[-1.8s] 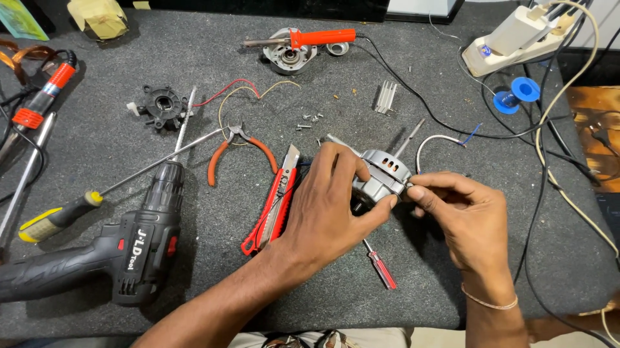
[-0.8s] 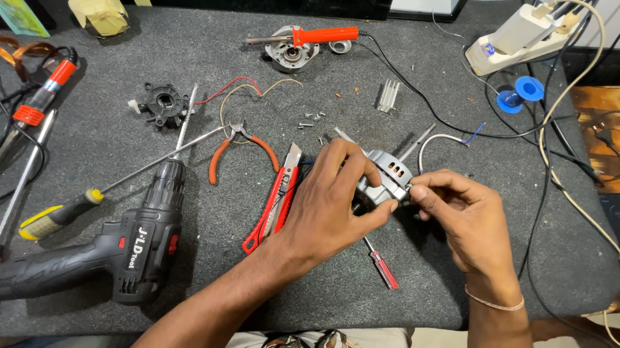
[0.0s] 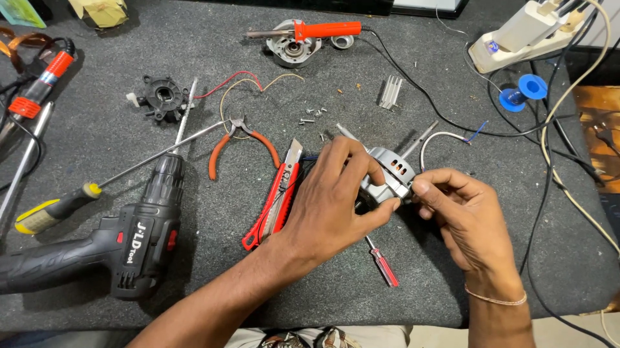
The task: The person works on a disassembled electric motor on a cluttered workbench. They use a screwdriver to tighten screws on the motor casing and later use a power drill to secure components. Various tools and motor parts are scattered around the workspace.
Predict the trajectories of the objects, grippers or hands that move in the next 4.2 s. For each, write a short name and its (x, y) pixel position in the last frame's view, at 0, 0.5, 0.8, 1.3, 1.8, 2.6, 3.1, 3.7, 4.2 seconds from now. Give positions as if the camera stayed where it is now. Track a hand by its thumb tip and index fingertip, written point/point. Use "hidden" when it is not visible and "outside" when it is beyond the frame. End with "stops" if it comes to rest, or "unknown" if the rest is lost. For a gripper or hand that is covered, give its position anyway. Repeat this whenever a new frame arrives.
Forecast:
right hand: (417, 187)/(416, 185) (417, 187)/(419, 185) (416, 184)/(420, 188) (417, 184)/(422, 194) (416, 182)/(423, 196) (425, 180)/(427, 189) (413, 190)/(412, 184) (418, 192)/(419, 189) (420, 192)/(417, 191)

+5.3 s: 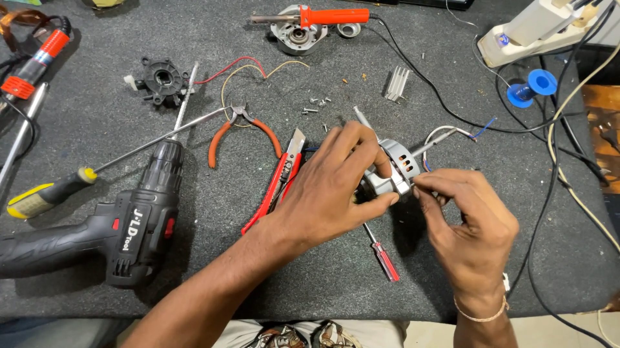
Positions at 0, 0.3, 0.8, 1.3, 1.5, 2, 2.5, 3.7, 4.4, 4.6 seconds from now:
small metal nut: (414, 183) (411, 185) (410, 185) (410, 184) (410, 185) (411, 184) (410, 187) (409, 182) (434, 261) (434, 261)
right hand: (419, 186)/(420, 182) (417, 187)/(423, 183) (421, 182)/(426, 179) (421, 182)/(429, 177) (423, 185)/(433, 175) (420, 182)/(433, 173) (419, 183)/(422, 174) (418, 178)/(420, 171) (420, 172)/(416, 177) (450, 166)/(443, 175)

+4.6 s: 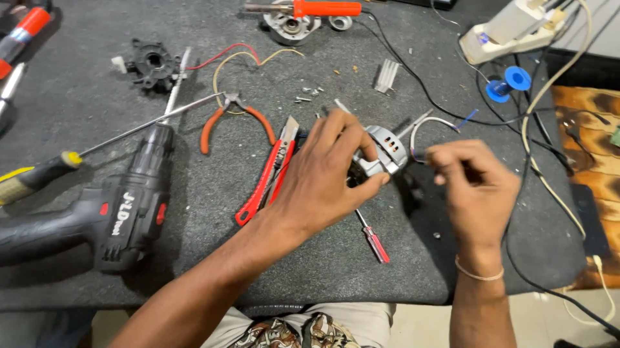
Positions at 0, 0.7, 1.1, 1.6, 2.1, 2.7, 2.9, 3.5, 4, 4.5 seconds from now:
small metal nut: (437, 235) (437, 237) (433, 201) (412, 186) (398, 174) (387, 174) stops
right hand: (437, 152)/(430, 161) (446, 247)/(438, 238) (438, 207)/(435, 195) (419, 197)/(418, 179) (405, 180)/(414, 169) (402, 176)/(408, 168) (400, 179)/(408, 169) (401, 174)/(407, 166) stops

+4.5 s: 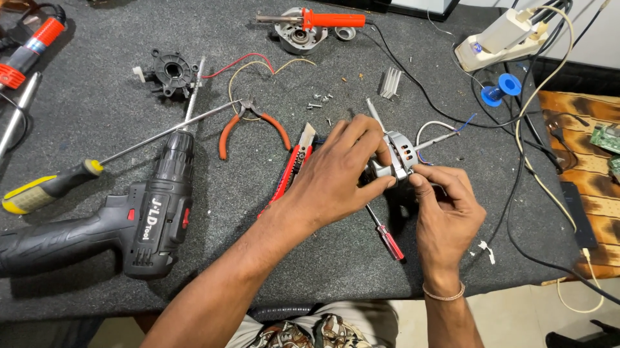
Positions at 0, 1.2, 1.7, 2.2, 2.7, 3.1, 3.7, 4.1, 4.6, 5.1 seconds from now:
right hand: (414, 173)/(418, 166) (415, 172)/(418, 166) (415, 170)/(417, 171) (426, 169)/(417, 175) (424, 167)/(420, 180) (422, 165)/(419, 182) (419, 163)/(418, 187) (415, 163)/(419, 190) (426, 157)/(420, 192) (427, 164)/(414, 193)

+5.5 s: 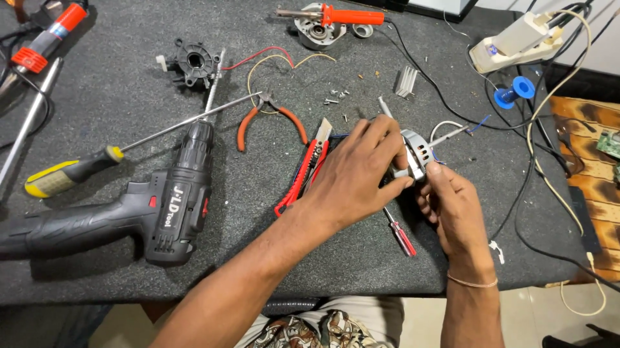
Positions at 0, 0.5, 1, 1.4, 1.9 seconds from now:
right hand: (435, 163)/(427, 193) (447, 160)/(433, 200) (434, 159)/(432, 199) (435, 159)/(427, 197) (430, 168)/(427, 195)

